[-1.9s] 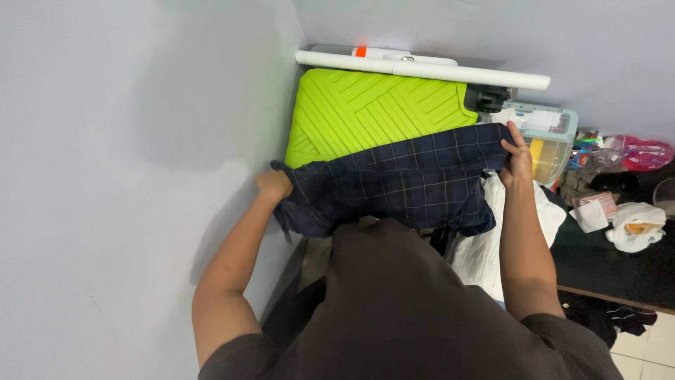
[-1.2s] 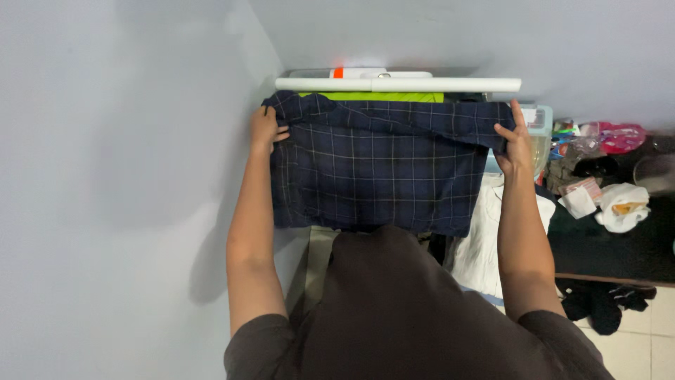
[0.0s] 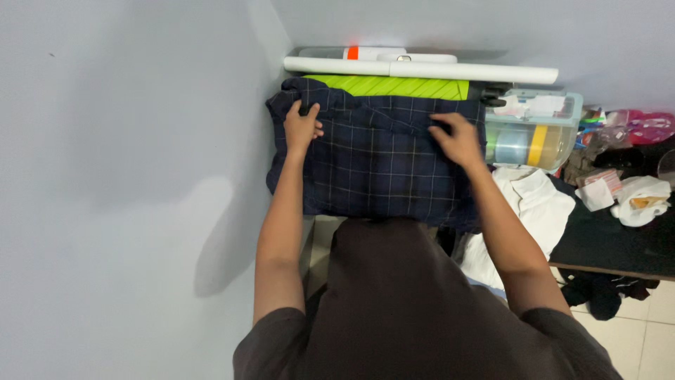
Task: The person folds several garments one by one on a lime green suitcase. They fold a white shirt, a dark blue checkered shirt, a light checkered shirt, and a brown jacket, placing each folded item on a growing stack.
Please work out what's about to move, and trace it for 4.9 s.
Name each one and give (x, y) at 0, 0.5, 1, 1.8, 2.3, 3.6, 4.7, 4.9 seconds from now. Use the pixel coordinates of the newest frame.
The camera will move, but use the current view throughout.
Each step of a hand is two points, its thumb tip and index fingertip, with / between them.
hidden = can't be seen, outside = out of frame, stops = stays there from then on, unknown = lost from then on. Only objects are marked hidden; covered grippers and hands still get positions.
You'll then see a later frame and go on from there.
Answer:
dark blue checkered shirt: (380, 158) (370, 168) (369, 167) (364, 171) (363, 177) (387, 175) (397, 151) (396, 150)
left hand: (318, 106)/(305, 99) (275, 129)/(295, 123) (308, 154)/(314, 157) (313, 158)/(298, 141) (299, 174)/(294, 154) (296, 154)/(287, 130) (313, 118)/(312, 92) (307, 121)/(314, 100)
right hand: (435, 130)/(438, 116) (382, 160)/(373, 149) (328, 118)/(330, 121) (316, 129)/(294, 96) (359, 144)/(345, 130) (480, 132)/(483, 116) (483, 135)/(495, 123) (470, 151)/(475, 139)

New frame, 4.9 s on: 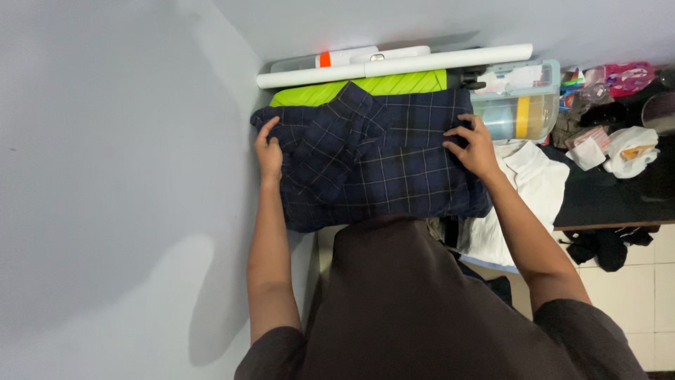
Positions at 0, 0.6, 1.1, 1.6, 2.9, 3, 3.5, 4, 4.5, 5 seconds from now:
dark blue checkered shirt: (371, 156) (361, 161) (364, 160) (369, 166) (366, 161) (368, 162) (373, 175) (376, 177) (368, 143) (372, 150)
left hand: (276, 140)/(278, 118) (276, 148)/(277, 134) (287, 154)/(275, 130) (280, 148)/(284, 146) (299, 230)/(287, 220) (301, 229)/(294, 221) (280, 246)/(270, 243) (251, 229)/(237, 218) (274, 165)/(255, 158) (273, 183)/(280, 179)
right hand: (446, 145)/(449, 133) (400, 141)/(403, 127) (348, 125)/(355, 114) (472, 134)/(472, 128) (486, 195)/(469, 198) (484, 204)/(469, 202) (486, 215)/(483, 211) (514, 195)/(526, 174) (480, 137)/(480, 130) (491, 143)/(489, 136)

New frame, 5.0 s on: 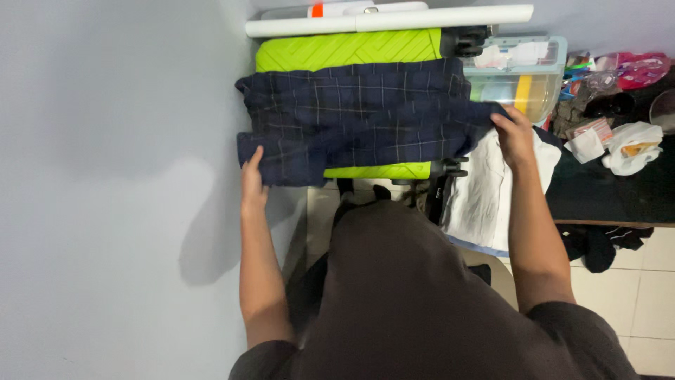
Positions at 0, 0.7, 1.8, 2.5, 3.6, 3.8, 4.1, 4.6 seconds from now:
dark blue checkered shirt: (364, 119) (349, 145) (354, 145) (347, 120) (331, 131) (326, 131) (338, 127) (334, 120)
left hand: (259, 148)/(267, 146) (263, 229)/(273, 222) (256, 228)/(267, 220) (260, 129)/(268, 126) (236, 139)/(258, 122) (235, 140)/(257, 122) (254, 136)/(266, 126) (251, 163)/(262, 173)
right hand: (491, 119)/(490, 112) (469, 187)/(466, 184) (479, 187)/(483, 177) (482, 119)/(480, 106) (376, 192)/(385, 188) (410, 170)/(412, 168) (436, 119)/(442, 102) (322, 122)/(321, 93)

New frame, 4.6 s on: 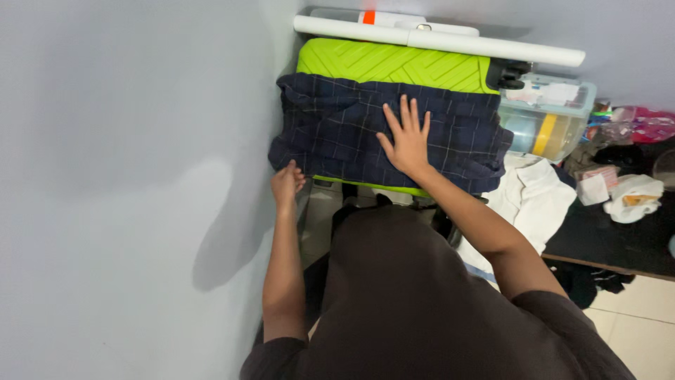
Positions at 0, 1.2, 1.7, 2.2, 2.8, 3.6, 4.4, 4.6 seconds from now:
dark blue checkered shirt: (388, 135) (394, 130) (483, 134) (485, 144) (479, 138) (442, 128) (439, 119) (462, 131)
left hand: (292, 161)/(299, 173) (311, 163)/(305, 136) (505, 213)/(529, 179) (481, 162)/(486, 130) (478, 158)/(487, 130) (437, 89)/(433, 68) (439, 71)/(425, 67) (444, 91)/(430, 105)
right hand: (382, 136)/(388, 108) (369, 134)/(377, 107) (453, 172)/(454, 151) (494, 155)/(514, 141) (541, 170)/(535, 158) (440, 177)/(426, 179) (445, 145)/(438, 130) (468, 171)/(462, 149)

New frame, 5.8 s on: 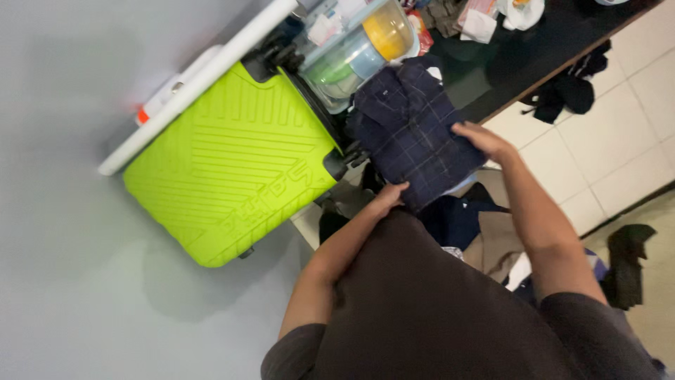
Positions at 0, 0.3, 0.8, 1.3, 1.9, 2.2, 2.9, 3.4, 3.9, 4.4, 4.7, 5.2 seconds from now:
dark blue checkered shirt: (415, 132) (400, 128) (403, 128) (402, 127) (403, 117) (412, 128) (427, 157) stops
light checkered shirt: (454, 253) (454, 253) (454, 253) (454, 253) (454, 253) (454, 253) (454, 253) (544, 379) (542, 327) (481, 309) (460, 298) (402, 297)
left hand: (408, 179)/(401, 175) (374, 156)/(372, 155) (379, 149)/(371, 145) (384, 168)/(373, 179) (422, 172)/(426, 147) (424, 176)/(429, 154) (443, 244)/(454, 241) (443, 276)/(451, 274) (468, 297)/(486, 289) (457, 273)/(462, 262) (427, 251)/(425, 239) (371, 265)/(384, 229)
right hand: (453, 129)/(457, 130) (440, 134)/(440, 124) (441, 140)/(444, 132) (423, 139)/(439, 120) (436, 131)/(456, 109) (479, 167)/(496, 159) (447, 325)/(443, 314) (478, 364)/(465, 352) (459, 305)/(458, 299) (466, 297)/(499, 302) (497, 305)/(491, 303) (422, 262)/(413, 256)

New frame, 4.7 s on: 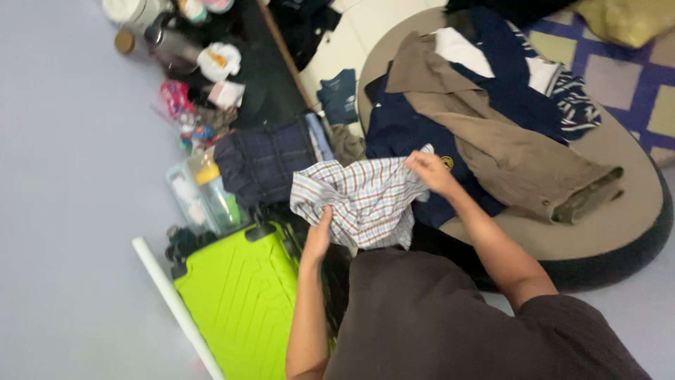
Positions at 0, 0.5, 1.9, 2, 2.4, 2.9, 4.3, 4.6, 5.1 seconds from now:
light checkered shirt: (361, 201) (323, 261) (179, 256) (169, 246) (165, 325) outside (194, 379) (190, 374) (211, 329)
left hand: (328, 210)/(329, 205) (315, 269)/(285, 243) (90, 328)/(106, 324) (108, 332)/(109, 327) (93, 378)/outside outside outside outside outside
right hand: (406, 164)/(404, 168) (338, 219)/(332, 224) (171, 186)/(169, 189) (122, 177)/(124, 181) (146, 325)/(141, 332) (155, 298)/(140, 300) (214, 302)/(209, 293) (158, 241)/(157, 242) (134, 192)/(125, 196)

